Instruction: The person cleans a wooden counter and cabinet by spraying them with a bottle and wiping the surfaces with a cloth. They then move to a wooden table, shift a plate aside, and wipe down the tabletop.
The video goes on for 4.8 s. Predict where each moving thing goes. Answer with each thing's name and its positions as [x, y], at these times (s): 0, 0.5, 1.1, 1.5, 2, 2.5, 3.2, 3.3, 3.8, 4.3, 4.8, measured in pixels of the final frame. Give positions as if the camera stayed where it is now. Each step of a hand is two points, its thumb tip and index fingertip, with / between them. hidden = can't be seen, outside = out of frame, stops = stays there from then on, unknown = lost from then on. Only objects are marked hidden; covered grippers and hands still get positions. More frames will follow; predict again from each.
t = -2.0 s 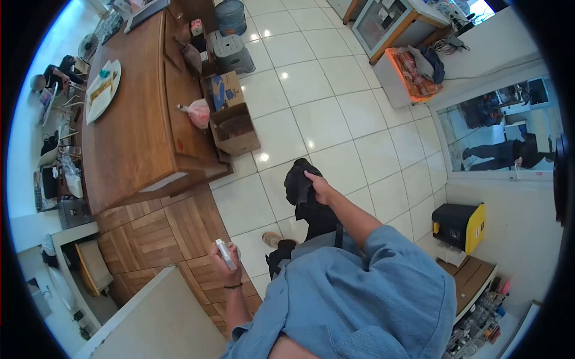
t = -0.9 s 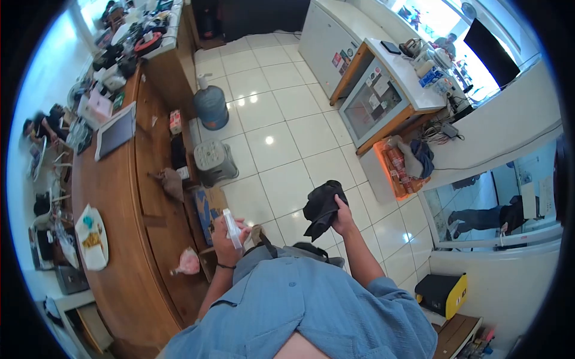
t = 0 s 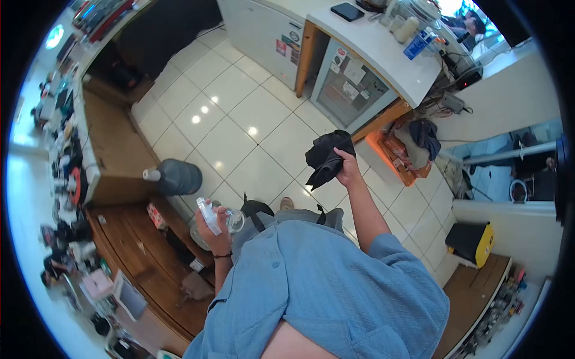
dark grey cloth: [327, 155] [349, 153] [392, 151] [406, 155] [413, 145] [415, 141] [405, 113] [409, 113] [423, 105] [435, 82] [430, 95]
clear spray bottle: [221, 218] [262, 97] [322, 116] [377, 136] [412, 136] [412, 128] [386, 158] [379, 159] [361, 157] [351, 153] [345, 154]
left hand: [222, 207]/[210, 200] [272, 94]/[266, 86] [326, 108]/[319, 102] [381, 128]/[369, 124] [414, 138]/[410, 129] [413, 124]/[413, 120] [386, 152]/[384, 147] [378, 153]/[376, 149] [359, 152]/[356, 147] [348, 148]/[346, 145] [343, 149]/[340, 146]
right hand: [336, 148]/[329, 143] [356, 152]/[354, 150] [394, 150]/[393, 149] [406, 155]/[405, 154] [412, 147]/[412, 145] [413, 147]/[416, 141] [400, 118]/[408, 110] [405, 116]/[413, 108] [422, 101]/[427, 96] [437, 77]/[431, 70] [430, 91]/[428, 85]

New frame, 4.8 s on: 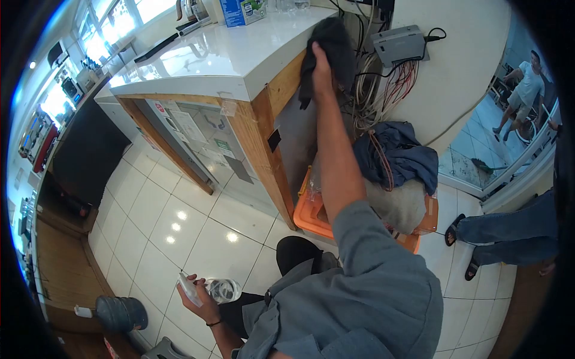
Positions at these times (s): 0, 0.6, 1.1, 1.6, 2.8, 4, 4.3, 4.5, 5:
dark grey cloth: [330, 54] [302, 91] [339, 43] [338, 43] [277, 116] [284, 193] [289, 210] [292, 214] [304, 224]
clear spray bottle: [209, 290] [206, 291] [208, 284] [212, 285] [204, 303] [215, 317] [228, 322] [240, 320] [252, 296]
left hand: [198, 283]/[193, 278] [196, 283]/[191, 278] [198, 278]/[192, 274] [201, 277]/[196, 274] [193, 296]/[187, 292] [201, 313]/[193, 308] [215, 320]/[205, 314] [226, 316]/[216, 311] [241, 292]/[232, 285]
right hand: [317, 42]/[311, 37] [288, 86]/[293, 65] [329, 28]/[318, 27] [328, 34]/[319, 33] [245, 138]/[240, 119] [257, 185]/[268, 184] [269, 197]/[280, 195] [275, 207]/[284, 199] [303, 226]/[300, 211]

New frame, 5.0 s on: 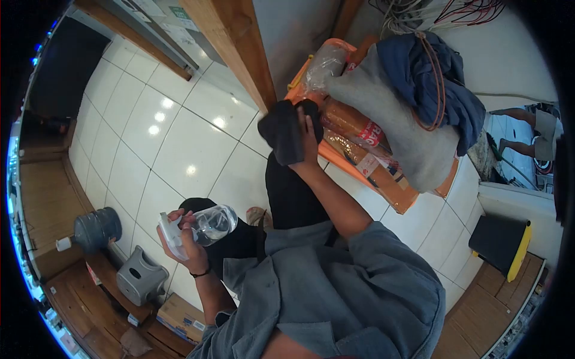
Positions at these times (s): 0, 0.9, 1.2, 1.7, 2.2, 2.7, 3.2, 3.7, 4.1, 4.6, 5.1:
dark grey cloth: [287, 129] [221, 99] [243, 113] [267, 117] [260, 117] [204, 46] [203, 56] [218, 72] [215, 77] [216, 88] [220, 87]
clear spray bottle: [199, 229] [163, 249] [153, 249] [166, 238] [173, 237] [170, 202] [165, 200] [164, 185] [166, 179] [163, 186] [164, 196]
left hand: [185, 224]/[176, 213] [154, 245]/[146, 236] [147, 243]/[138, 235] [166, 234]/[157, 227] [173, 235]/[164, 229] [168, 195]/[161, 190] [161, 194]/[156, 189] [160, 177]/[155, 173] [159, 170]/[155, 168] [158, 179]/[154, 177] [158, 188]/[153, 187]
right hand: [284, 132]/[285, 112] [229, 92]/[218, 73] [254, 111]/[242, 95] [266, 129]/[261, 114] [257, 124]/[255, 111] [201, 58]/[194, 27] [204, 65]/[199, 35] [218, 77]/[211, 55] [217, 73]/[194, 35] [220, 80]/[201, 39] [230, 80]/[210, 43]

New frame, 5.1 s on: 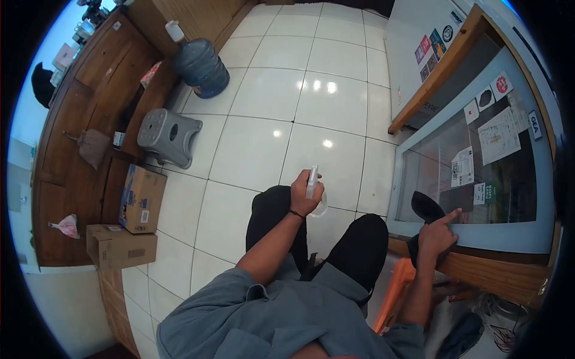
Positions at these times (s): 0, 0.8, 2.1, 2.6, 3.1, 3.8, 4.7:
dark grey cloth: [428, 223] [423, 170] [253, 2] outside [182, 21] [183, 23] [177, 29]
clear spray bottle: [314, 193] [299, 179] [218, 21] [212, 2] [205, 21] [203, 16] [205, 15]
left hand: [320, 183]/[318, 176] [300, 167]/[296, 157] [222, 20]/[218, 22] [211, 3]/[207, 7] [206, 21]/[201, 22] [203, 14]/[199, 19] [204, 14]/[200, 20]
right hand: [433, 227]/[462, 208] [443, 161]/[427, 147] outside outside [184, 23]/[178, 22] [185, 24]/[179, 25] [179, 29]/[171, 31]

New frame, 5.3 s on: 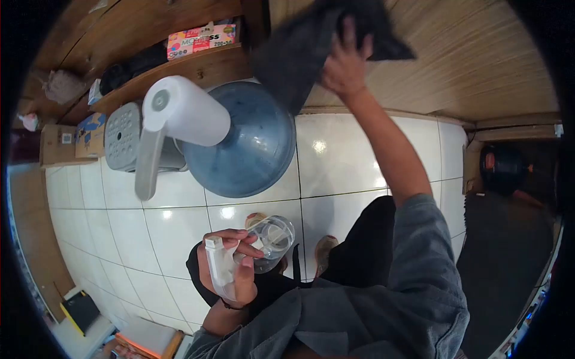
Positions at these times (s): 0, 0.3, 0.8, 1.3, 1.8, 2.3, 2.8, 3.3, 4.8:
dark grey cloth: [319, 45] [311, 109] [313, 116] [385, 121] [393, 116] [478, 90] [382, 29] [534, 76] [323, 58]
clear spray bottle: [252, 252] [265, 223] [312, 201] [347, 212] [351, 199] [360, 179] [319, 185] [279, 212] [324, 239]
left hand: [245, 259]/[227, 237] [259, 234]/[247, 215] [311, 207]/[290, 188] [343, 219]/[326, 199] [347, 201]/[333, 183] [358, 175]/[345, 158] [319, 175]/[314, 158] [273, 206]/[263, 186] [323, 247]/[290, 225]
right hand: [312, 61]/[305, 47] [306, 118]/[300, 108] [310, 118]/[305, 106] [387, 128]/[382, 120] [387, 130]/[387, 119] [461, 76]/[482, 77] [371, 57]/[369, 27] unknown

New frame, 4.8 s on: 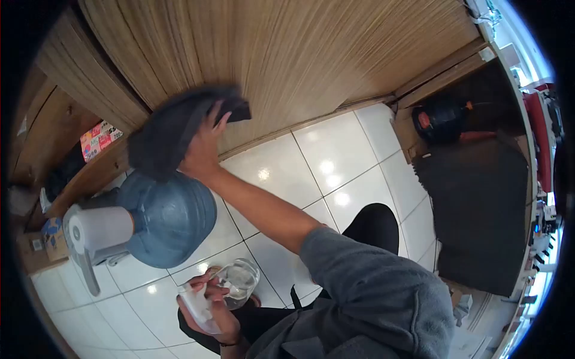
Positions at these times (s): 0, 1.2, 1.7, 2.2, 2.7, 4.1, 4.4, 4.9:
dark grey cloth: [181, 128] [252, 111] [221, 129] [342, 102] [281, 126] [323, 91] [254, 29] [225, 8]
clear spray bottle: [222, 289] [288, 235] [288, 228] [280, 226] [274, 233] [267, 227] [271, 224] [268, 220]
left hand: [214, 298]/[196, 284] [292, 229]/[287, 221] [290, 224]/[283, 216] [276, 216]/[272, 209] [270, 229]/[265, 217] [265, 221]/[264, 212] [271, 212]/[267, 207] [263, 204]/[260, 201]
right hand: [163, 147]/[183, 104] [238, 116]/[245, 97] [211, 137]/[212, 119] [327, 89]/[334, 84] [261, 117]/[276, 103] [315, 83]/[332, 76] [228, 50]/[245, 7] [223, 50]/[204, 21]

